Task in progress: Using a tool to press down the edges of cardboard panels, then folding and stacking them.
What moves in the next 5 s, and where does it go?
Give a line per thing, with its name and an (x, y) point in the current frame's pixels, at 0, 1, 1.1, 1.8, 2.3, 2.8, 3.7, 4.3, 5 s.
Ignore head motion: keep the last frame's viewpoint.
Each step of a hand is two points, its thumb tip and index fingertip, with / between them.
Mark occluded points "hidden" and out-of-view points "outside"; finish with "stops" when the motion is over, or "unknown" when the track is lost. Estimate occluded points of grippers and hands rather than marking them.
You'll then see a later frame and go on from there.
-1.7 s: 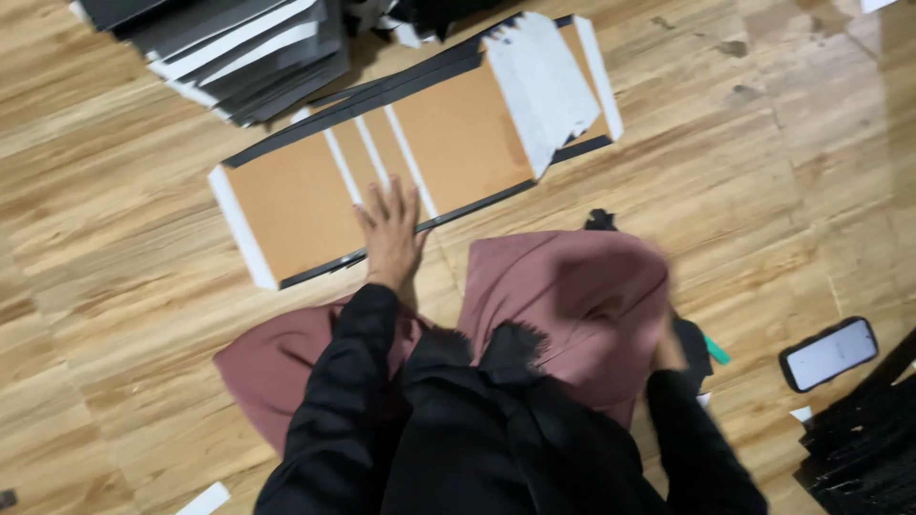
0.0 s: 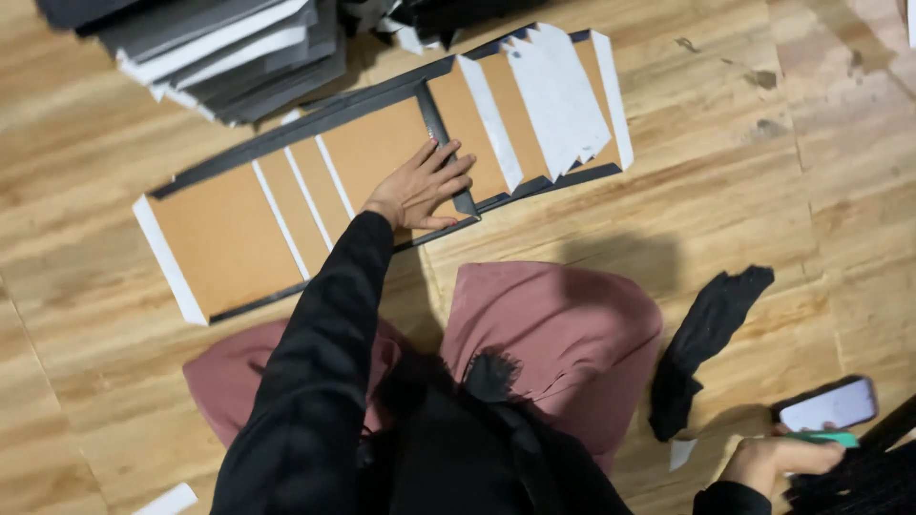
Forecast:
green pressing tool: (826, 439) (391, 109) (421, 159) (516, 168) (497, 156) (365, 120) (447, 218) (596, 153) (533, 154)
black-edged cardboard panel: (308, 207) (116, 287) stops
black-edged cardboard panel: (469, 129) (469, 129) (469, 129) (373, 140) (366, 136) (257, 213) stops
black-edged cardboard panel: hidden (447, 120) (447, 120) (447, 120) (447, 120) (447, 120) (447, 120) (443, 128) (357, 140)
left hand: (459, 227)/(473, 177) (421, 200)/(420, 185) (416, 193)/(419, 170) (399, 219)/(442, 169) (398, 216)/(421, 180) (391, 208)/(398, 186) (388, 208)/(396, 193) (503, 176)/(542, 149) (450, 211)/(462, 160)
right hand: (844, 444)/(831, 434) (413, 126)/(406, 109) (439, 173)/(439, 157) (526, 162)/(519, 154) (511, 153)/(497, 143) (390, 138)/(382, 116) (467, 219)/(465, 208) (619, 134)/(608, 128) (544, 157)/(538, 135)

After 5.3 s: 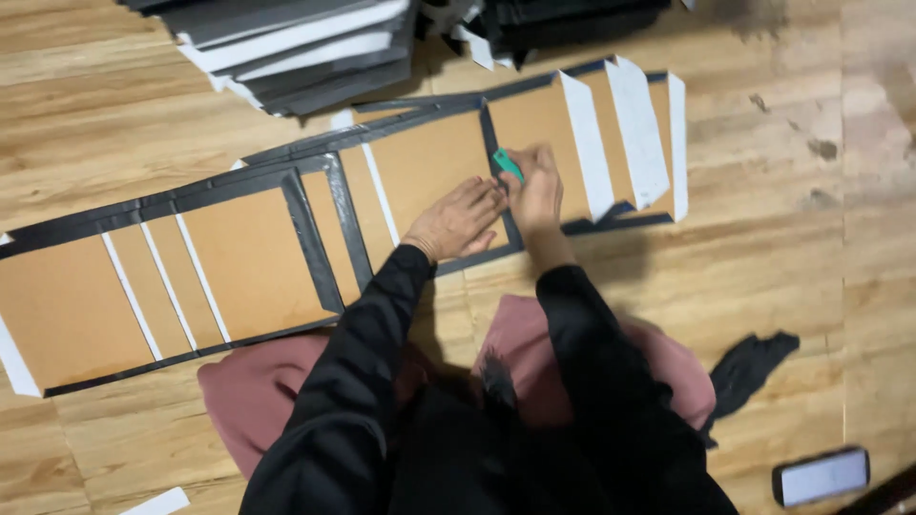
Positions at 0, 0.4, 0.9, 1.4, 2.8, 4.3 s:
green pressing tool: (508, 164) (505, 140) (520, 271) (660, 199) (662, 195) (515, 269)
black-edged cardboard panel: (537, 122) (537, 122) (537, 122) (508, 136) (459, 153) (449, 158)
left hand: (498, 232)/(510, 198) (493, 225)/(501, 201) (487, 224)/(514, 194) (553, 213)/(632, 160) (511, 238)/(532, 197) (490, 211)/(489, 197)
right hand: (504, 172)/(511, 153) (499, 149)/(507, 135) (519, 271)/(526, 259) (685, 190)/(680, 170) (689, 187)/(666, 159) (515, 267)/(518, 255)

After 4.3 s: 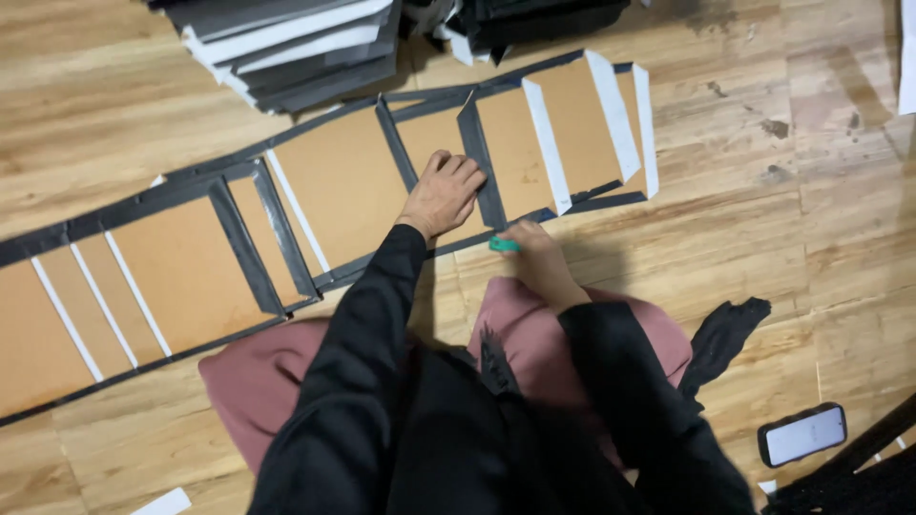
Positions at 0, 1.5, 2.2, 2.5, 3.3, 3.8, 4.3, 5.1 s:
green pressing tool: (502, 245) (524, 86) (552, 200) (555, 233) (540, 184) (649, 148) (630, 120) (586, 151)
black-edged cardboard panel: (512, 150) (496, 121) (501, 115) (501, 115) (501, 115) (500, 106) (503, 111) (458, 144)
black-edged cardboard panel: (578, 126) (578, 126) (578, 126) (578, 126) (578, 126) (578, 126) (576, 116) (524, 144)
left hand: (476, 189)/(475, 176) (528, 191)/(531, 173) (526, 187)/(531, 171) (520, 190)/(535, 169) (521, 177)/(553, 146) (512, 186)/(534, 162) (553, 187)/(553, 164) (503, 216)/(505, 191)
right hand: (503, 242)/(505, 231) (522, 100)/(527, 78) (547, 217)/(555, 195) (561, 227)/(563, 211) (537, 190)/(545, 173) (652, 154)/(659, 143) (601, 126)/(634, 119) (556, 179)/(587, 157)

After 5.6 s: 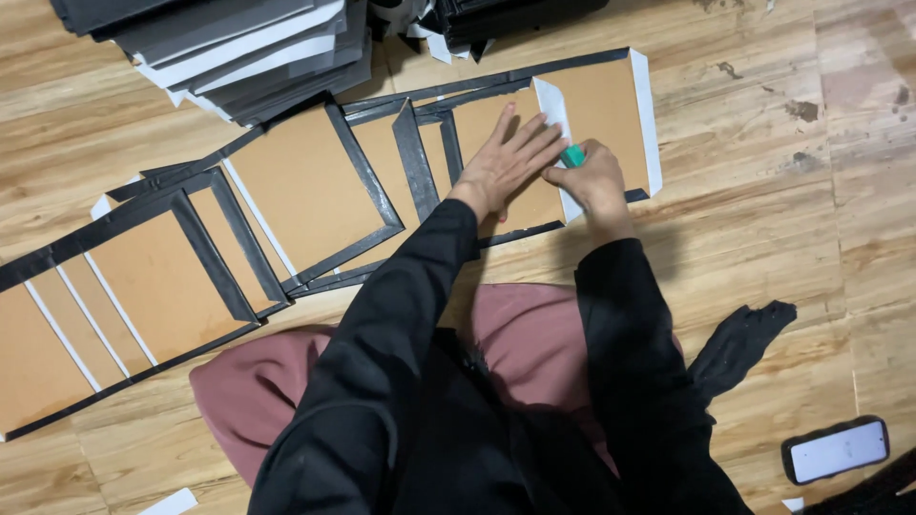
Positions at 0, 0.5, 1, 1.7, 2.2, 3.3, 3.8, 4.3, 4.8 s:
green pressing tool: (572, 156) (624, 180) (535, 131) (542, 213) (566, 213) hidden (604, 178) (588, 179) (639, 164)
black-edged cardboard panel: (494, 136) (481, 141) (479, 134) (479, 134) (479, 134) (480, 132) (418, 162) (419, 187) (419, 187)
black-edged cardboard panel: (601, 114) (601, 114) (601, 114) (601, 114) (601, 114) (601, 114) (531, 153) (516, 136) (507, 142)
left hand: (497, 223)/(565, 140) (527, 228)/(551, 173) (527, 204)/(520, 184) (523, 196)/(520, 183) (525, 192)/(526, 179) (516, 188)/(543, 173) (459, 207)/(477, 191) (560, 173)/(591, 160) (557, 177)/(588, 158)
right hand: (549, 179)/(573, 164) (616, 161)/(612, 163) (533, 143)/(537, 123) (549, 226)/(548, 211) (561, 227)/(563, 209) (663, 167)/(669, 169) (575, 187)/(619, 177) (570, 194)/(596, 169) (640, 152)/(626, 157)

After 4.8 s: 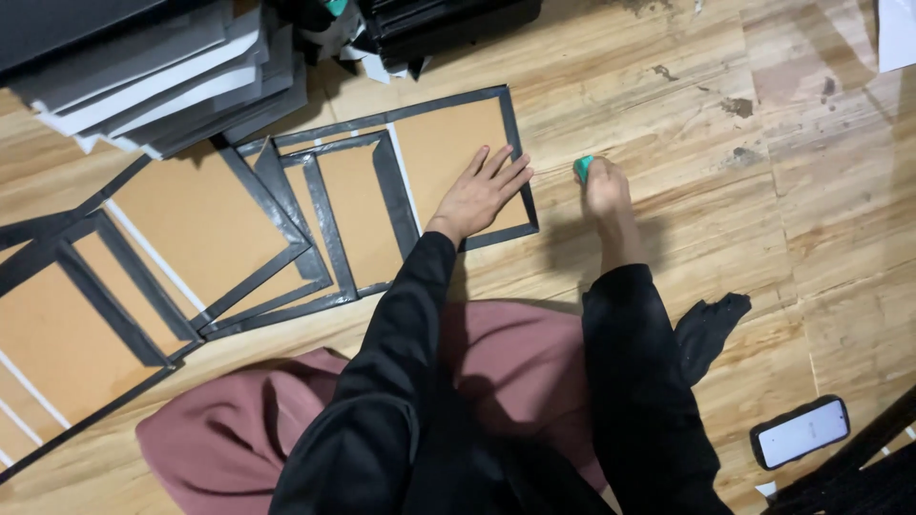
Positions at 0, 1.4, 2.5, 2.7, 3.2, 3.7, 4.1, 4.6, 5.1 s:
green pressing tool: (584, 169) (526, 241) (520, 81) (519, 130) (566, 266) (607, 289) stops
black-edged cardboard panel: (303, 207) (303, 207) (303, 207) (303, 207) (303, 207) (303, 207) (319, 196) (447, 186) (447, 186)
black-edged cardboard panel: (358, 212) (358, 212) (358, 212) (358, 212) (345, 219) (372, 197) (361, 195) (490, 182) (481, 186)
left hand: (504, 188)/(533, 166) (510, 180)/(521, 171) (500, 169)/(523, 142) (494, 174)/(514, 135) (431, 231)/(423, 189) (324, 345)/(280, 310) (333, 343)/(287, 306) (389, 326)/(361, 281) (247, 335)/(184, 309)
right hand: (585, 156)/(572, 162) (528, 240)/(535, 229) (513, 100)/(523, 81) (513, 141)/(523, 126) (559, 257)/(565, 231) (438, 231)/(444, 230) (427, 226)/(440, 220) (522, 201)/(524, 195) (279, 204)/(307, 197)

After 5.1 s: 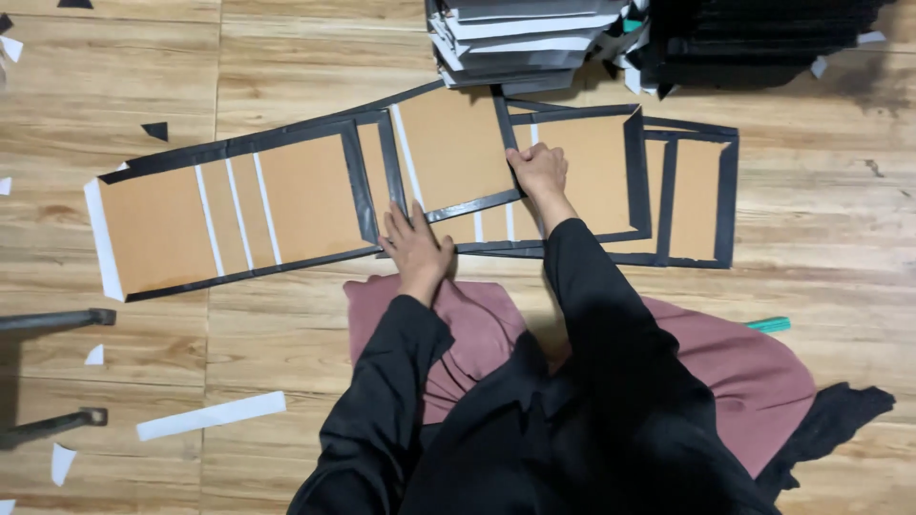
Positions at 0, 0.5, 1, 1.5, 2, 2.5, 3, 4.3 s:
black-edged cardboard panel: (236, 215) (236, 215) (236, 215) (236, 215) (236, 215) (257, 215) (271, 214) (635, 186)
black-edged cardboard panel: (375, 169) (375, 169) (375, 169) (375, 169) (375, 169) (395, 177) (400, 161) hidden
black-edged cardboard panel: (451, 147) (489, 177) (503, 183) (522, 188) (600, 195) stops
left hand: (448, 245)/(413, 204) (469, 255)/(452, 211) (474, 261)/(462, 212) (473, 263)/(472, 212) (481, 263)/(464, 197) (433, 241)/(377, 206) (331, 260)/(292, 239) (489, 204)/(465, 198)
right hand: (510, 154)/(526, 158) (616, 182)/(635, 183) (631, 201)/(653, 196) (648, 215)/(671, 216) (724, 210)/(751, 211) (474, 227)/(466, 217) (394, 196)/(430, 185) (735, 163)/(773, 155)

